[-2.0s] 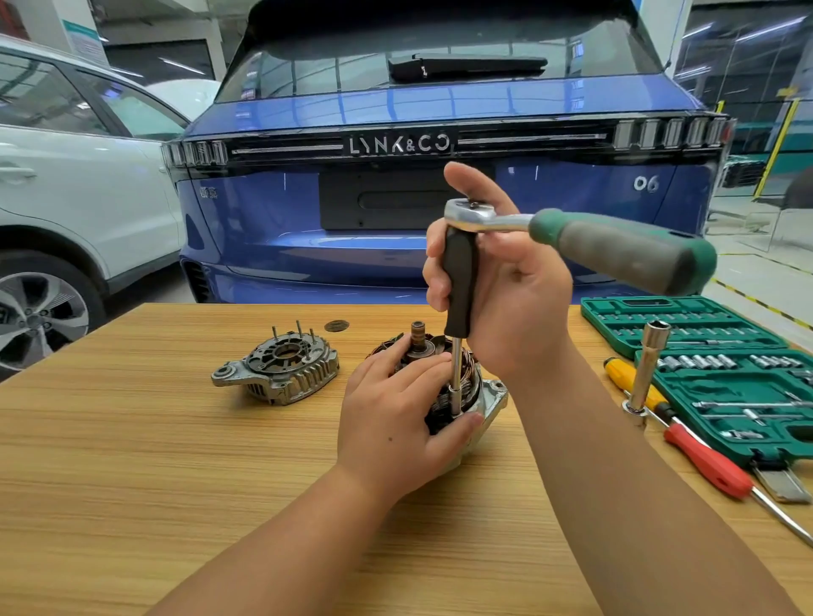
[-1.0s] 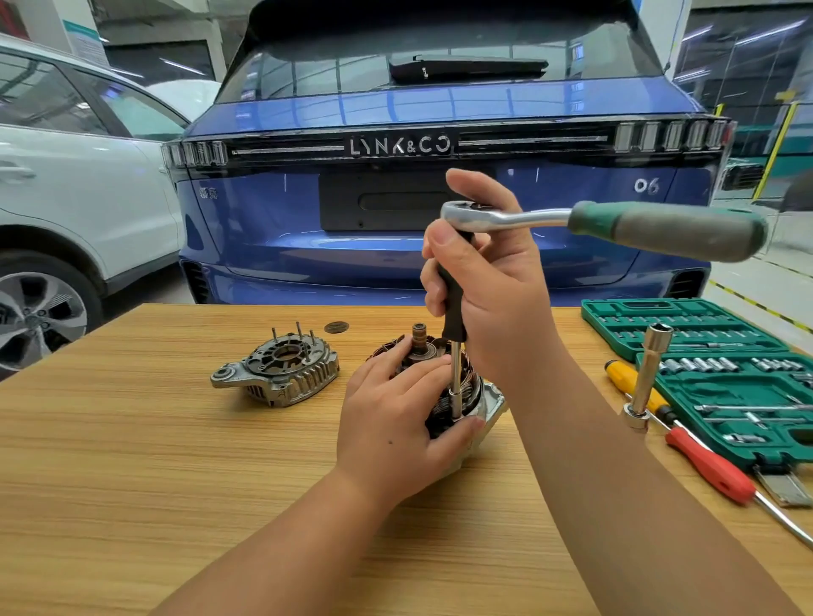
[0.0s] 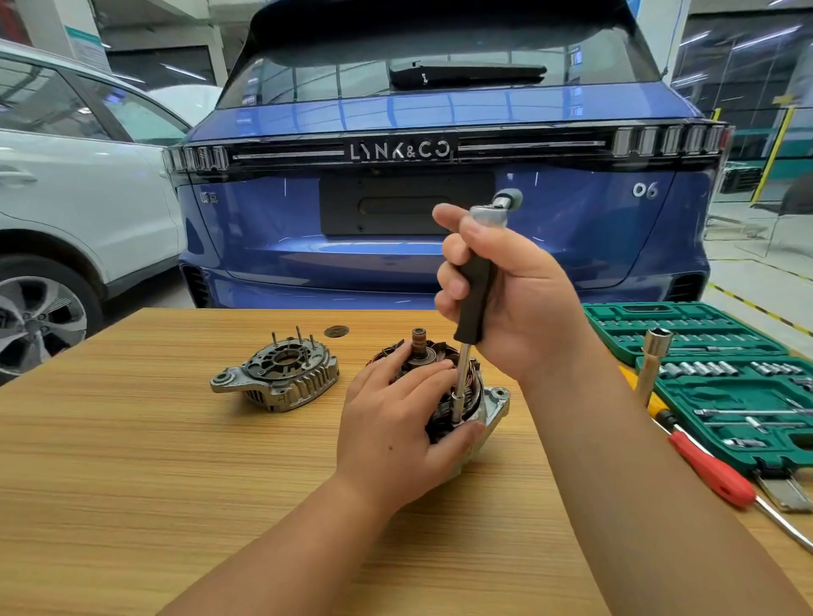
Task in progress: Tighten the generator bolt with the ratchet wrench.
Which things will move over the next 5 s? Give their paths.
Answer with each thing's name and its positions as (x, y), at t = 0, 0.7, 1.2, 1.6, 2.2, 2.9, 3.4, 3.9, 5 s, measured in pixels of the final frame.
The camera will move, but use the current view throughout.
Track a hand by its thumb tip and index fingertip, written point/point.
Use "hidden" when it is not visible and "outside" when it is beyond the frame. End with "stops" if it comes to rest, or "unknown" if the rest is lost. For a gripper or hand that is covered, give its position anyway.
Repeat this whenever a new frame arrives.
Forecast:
green-handled ratchet wrench with black extension: (493, 213) (492, 234) (512, 222) (497, 234) (503, 215) (481, 237) (516, 226) (480, 228) (446, 230)
right hand: (453, 227)/(437, 220) (497, 198)/(429, 190) (436, 236)/(447, 176) (500, 200)/(435, 190) (443, 232)/(434, 198) (458, 201)/(416, 199) (432, 239)/(436, 178) (476, 202)/(429, 192) (462, 209)/(438, 214)

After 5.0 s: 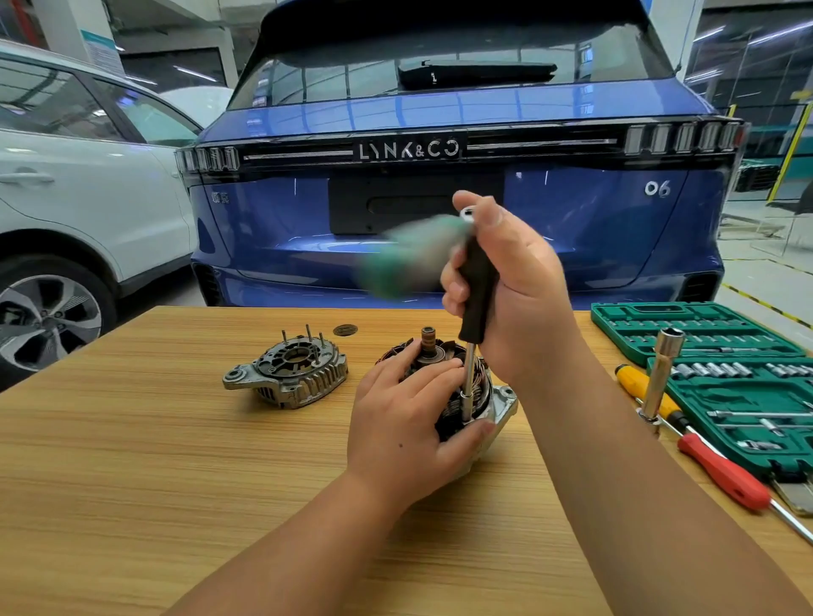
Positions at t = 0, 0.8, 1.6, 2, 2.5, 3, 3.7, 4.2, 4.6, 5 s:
green-handled ratchet wrench with black extension: (455, 229) (528, 234) (607, 252) (609, 215) (474, 230) (490, 262) (449, 204) (436, 212) (444, 211) (461, 212)
generator body with exposed windings: (442, 400) (439, 400) (434, 413) (429, 408) (431, 409) (434, 412) stops
left hand: (483, 414)/(465, 367) (484, 411)/(462, 369) (468, 419)/(428, 343) (400, 443)/(387, 346) (403, 431)/(398, 377) (434, 435)/(404, 404) (444, 433)/(412, 402) (445, 439)/(413, 408) (448, 429)/(417, 400) (453, 432)/(428, 399)
right hand: (471, 207)/(447, 212) (452, 218)/(454, 207) (529, 207)/(499, 254) (512, 170)/(495, 224) (460, 215)/(447, 269) (466, 244)/(468, 290) (439, 185)/(428, 221) (419, 196)/(421, 233) (432, 194)/(420, 228) (452, 196)/(426, 232)

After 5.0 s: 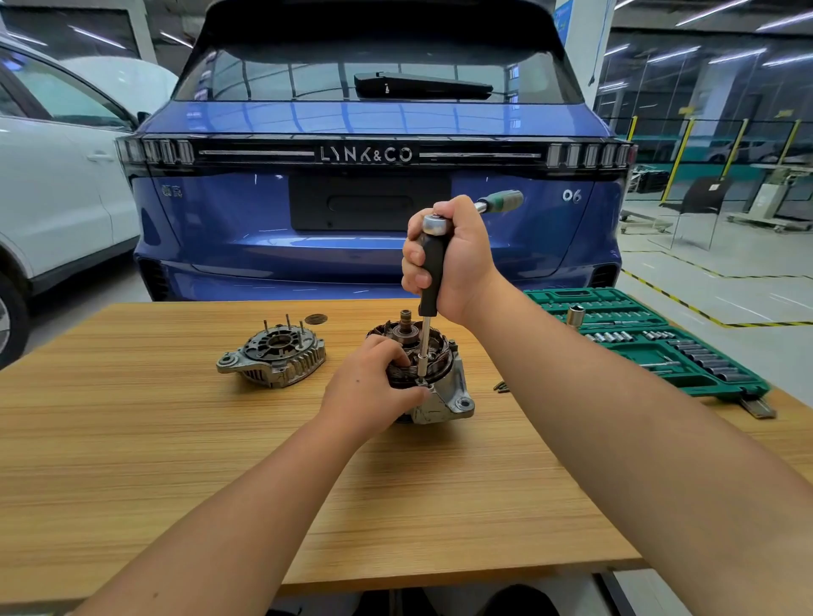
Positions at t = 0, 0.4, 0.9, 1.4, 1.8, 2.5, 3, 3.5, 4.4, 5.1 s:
green-handled ratchet wrench with black extension: (438, 225) (442, 224) (453, 217) (362, 219) (384, 206) (414, 249) (385, 222) (385, 209) (355, 237) (383, 228)
right hand: (430, 213)/(415, 239) (434, 211)/(413, 238) (411, 207)/(386, 194) (372, 220)/(370, 216) (398, 219)/(392, 236) (396, 231)/(380, 223) (380, 226)/(371, 234) (395, 219)/(388, 233) (355, 244)/(365, 225) (367, 255)/(387, 232)

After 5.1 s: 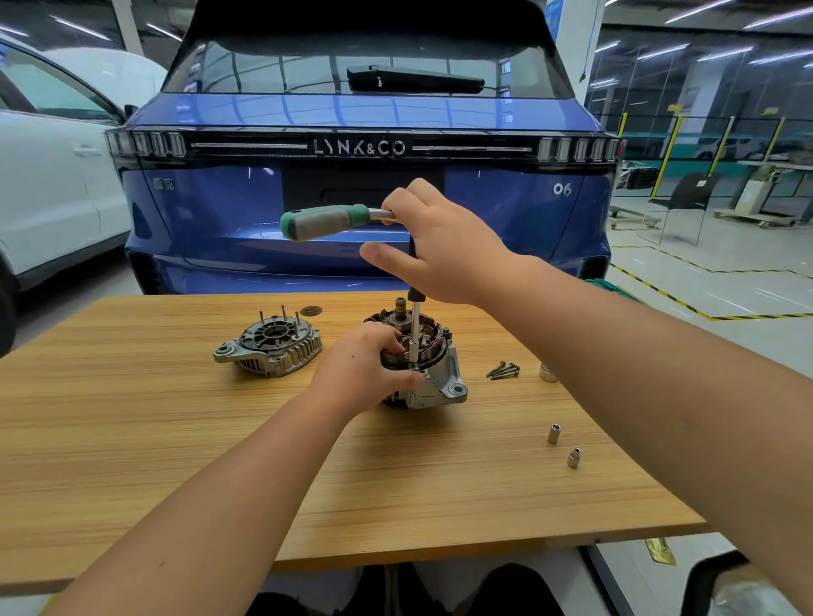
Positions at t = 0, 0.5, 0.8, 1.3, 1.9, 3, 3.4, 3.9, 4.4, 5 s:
green-handled ratchet wrench with black extension: (379, 215) (388, 195) (441, 215) (374, 226) (368, 199) (355, 222) (385, 198) (464, 217) (414, 210) (395, 196)
left hand: (422, 371)/(401, 347) (423, 365)/(403, 347) (422, 364)/(403, 346) (422, 364)/(401, 346) (424, 365)/(405, 346) (426, 364)/(403, 350) (425, 364)/(405, 347) (424, 364)/(403, 348) (424, 364)/(407, 329) (426, 362)/(409, 330)
right hand: (364, 240)/(383, 219) (399, 203)/(401, 225) (432, 198)/(415, 201) (373, 229)/(380, 209) (386, 205)/(402, 231) (364, 216)/(361, 194) (395, 211)/(398, 232) (421, 198)/(412, 188) (419, 225)/(413, 215) (409, 206)/(410, 227)

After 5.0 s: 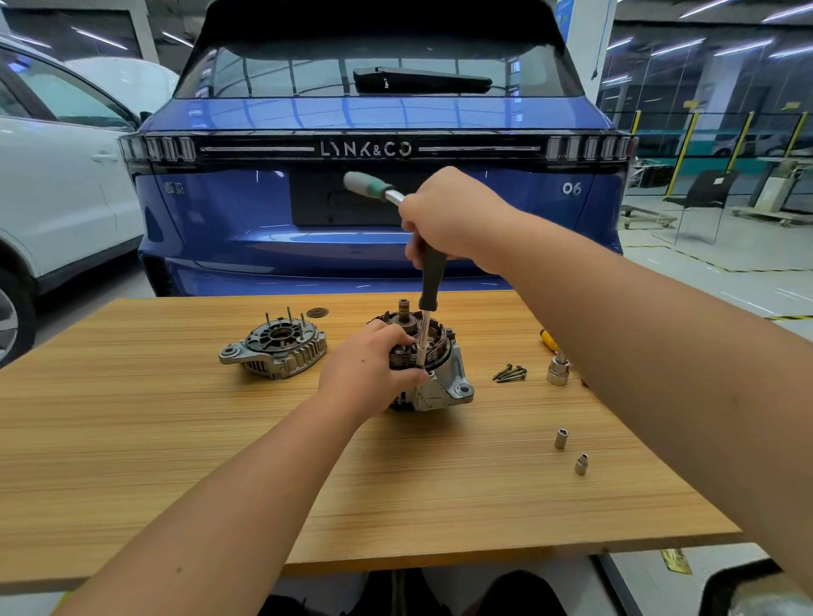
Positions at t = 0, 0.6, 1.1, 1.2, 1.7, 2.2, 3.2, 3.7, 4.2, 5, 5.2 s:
green-handled ratchet wrench with black extension: (395, 198) (393, 229) (374, 212) (370, 208) (432, 218) (385, 215) (458, 215) (378, 218) (396, 200) (393, 223) (377, 221)
right hand: (410, 208)/(411, 229) (405, 227)/(391, 213) (389, 210)/(405, 245) (386, 207)/(422, 240) (428, 199)/(421, 200) (383, 219)/(384, 219) (421, 205)/(408, 191) (384, 216)/(378, 220) (412, 210)/(415, 229) (393, 227)/(388, 212) (387, 216)/(375, 213)

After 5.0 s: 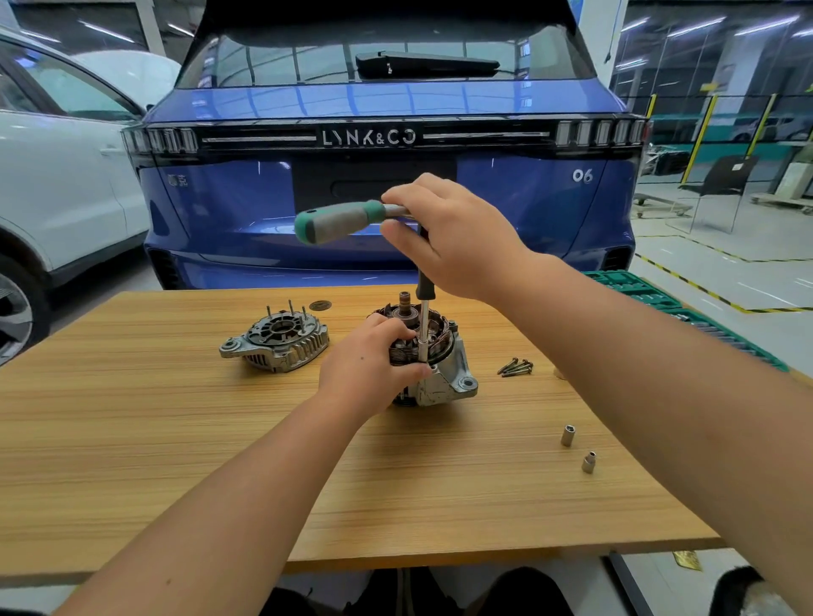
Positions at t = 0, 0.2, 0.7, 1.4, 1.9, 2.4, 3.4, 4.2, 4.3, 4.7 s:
green-handled ratchet wrench with black extension: (391, 211) (374, 209) (386, 191) (415, 214) (368, 208) (438, 209) (364, 200) (410, 221) (419, 216) (400, 227)
right hand: (391, 216)/(386, 199) (383, 203)/(373, 201) (402, 206)/(398, 222) (418, 213)/(397, 202) (376, 208)/(362, 214) (415, 191)/(405, 196) (380, 199)/(401, 231) (393, 215)/(386, 212) (402, 215)/(391, 211) (412, 213)/(393, 201)

